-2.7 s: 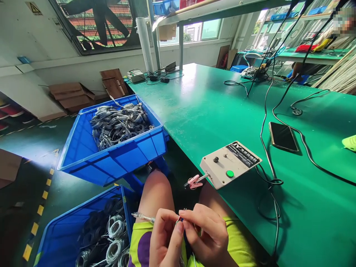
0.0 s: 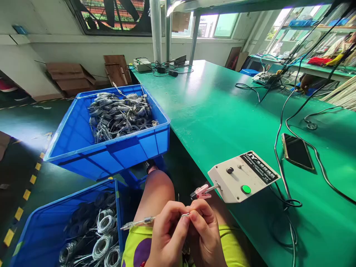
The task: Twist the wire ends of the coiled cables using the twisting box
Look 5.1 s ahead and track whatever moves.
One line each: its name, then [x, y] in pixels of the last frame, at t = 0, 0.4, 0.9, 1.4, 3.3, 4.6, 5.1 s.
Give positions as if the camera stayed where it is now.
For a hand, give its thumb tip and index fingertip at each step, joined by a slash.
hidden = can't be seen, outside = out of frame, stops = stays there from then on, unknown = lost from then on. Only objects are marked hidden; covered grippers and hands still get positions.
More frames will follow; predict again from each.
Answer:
coiled silver cable: [174, 236] [173, 236] [174, 238] [175, 239] [178, 226] [178, 218] [178, 218]
left hand: [186, 214]/[189, 218] [187, 214]/[187, 226] [183, 213]/[181, 229] [186, 217]/[182, 230] [181, 203]/[180, 210] [187, 200]/[190, 205] [187, 200]/[191, 206]
right hand: [193, 212]/[190, 213] [193, 210]/[190, 215] [192, 211]/[190, 214] [187, 212]/[181, 215] [209, 192]/[193, 205] [213, 194]/[201, 191] [214, 193]/[195, 194]

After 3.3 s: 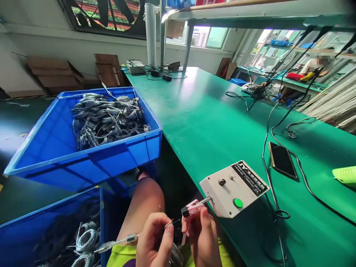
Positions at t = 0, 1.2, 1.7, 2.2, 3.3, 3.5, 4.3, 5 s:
coiled silver cable: [167, 248] [167, 238] [167, 239] [168, 242] [140, 252] [144, 248] [142, 251] [142, 252]
left hand: [171, 221]/[170, 228] [178, 216]/[181, 221] [178, 217]/[182, 223] [177, 217]/[180, 223] [168, 225]/[172, 225] [170, 224]/[173, 224] [167, 246]/[173, 241] [169, 242]/[175, 244]
right hand: [201, 206]/[184, 220] [205, 207]/[193, 202] [206, 206]/[187, 207] unknown

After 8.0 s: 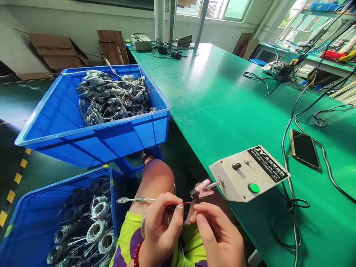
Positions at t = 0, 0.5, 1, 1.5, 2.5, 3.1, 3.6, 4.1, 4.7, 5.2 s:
coiled silver cable: [157, 218] [153, 220] [153, 219] [153, 220] [156, 214] [156, 215] [156, 214] [156, 213] [161, 210] [164, 205]
left hand: [178, 204]/[181, 206] [178, 214]/[183, 214] [179, 223]/[185, 229] [177, 215]/[184, 221] [180, 214]/[186, 219] [181, 217]/[186, 218] [182, 216]/[186, 217] [180, 212]/[183, 211] [182, 206]/[186, 206] [184, 200]/[190, 201]

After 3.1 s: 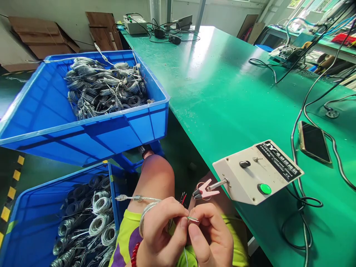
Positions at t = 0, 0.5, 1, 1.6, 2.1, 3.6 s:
coiled silver cable: [155, 218] [154, 217] [155, 216] [160, 212] [163, 210] [165, 209]
left hand: [182, 219]/[187, 223] [183, 218]/[188, 221] [181, 214]/[184, 214] [183, 207]/[188, 209] [185, 203]/[191, 204] [184, 195]/[187, 199]
right hand: [190, 218]/[187, 226] [191, 214]/[187, 224] [189, 211]/[188, 214] [192, 207]/[195, 213] [221, 191]/[199, 180] [217, 191]/[202, 179]

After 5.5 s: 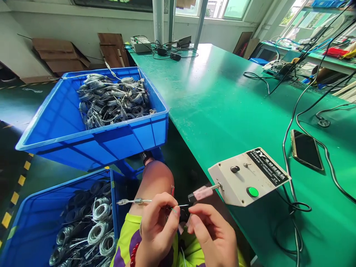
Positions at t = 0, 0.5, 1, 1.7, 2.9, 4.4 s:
coiled silver cable: [157, 219] [154, 218] [156, 218] [158, 212] [155, 219] [138, 237]
left hand: [174, 205]/[177, 208] [176, 222]/[184, 221] [175, 202]/[180, 208] [179, 200]/[181, 201] [180, 201]/[184, 205] outside/[141, 216]
right hand: [192, 212]/[188, 215] [186, 208]/[183, 212] [209, 192]/[192, 200] [213, 188]/[198, 184] [245, 203]/[255, 182] [146, 224]/[149, 218]

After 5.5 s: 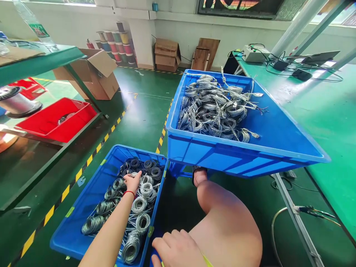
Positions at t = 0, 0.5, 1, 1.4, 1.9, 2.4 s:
coiled silver cable: hidden [148, 181] [146, 185] [146, 187] [146, 189] [145, 193]
right hand: [153, 257]/[157, 253] outside/[149, 262] outside/[147, 261] outside/[146, 261] outside/[147, 261] [137, 265]/[146, 261]

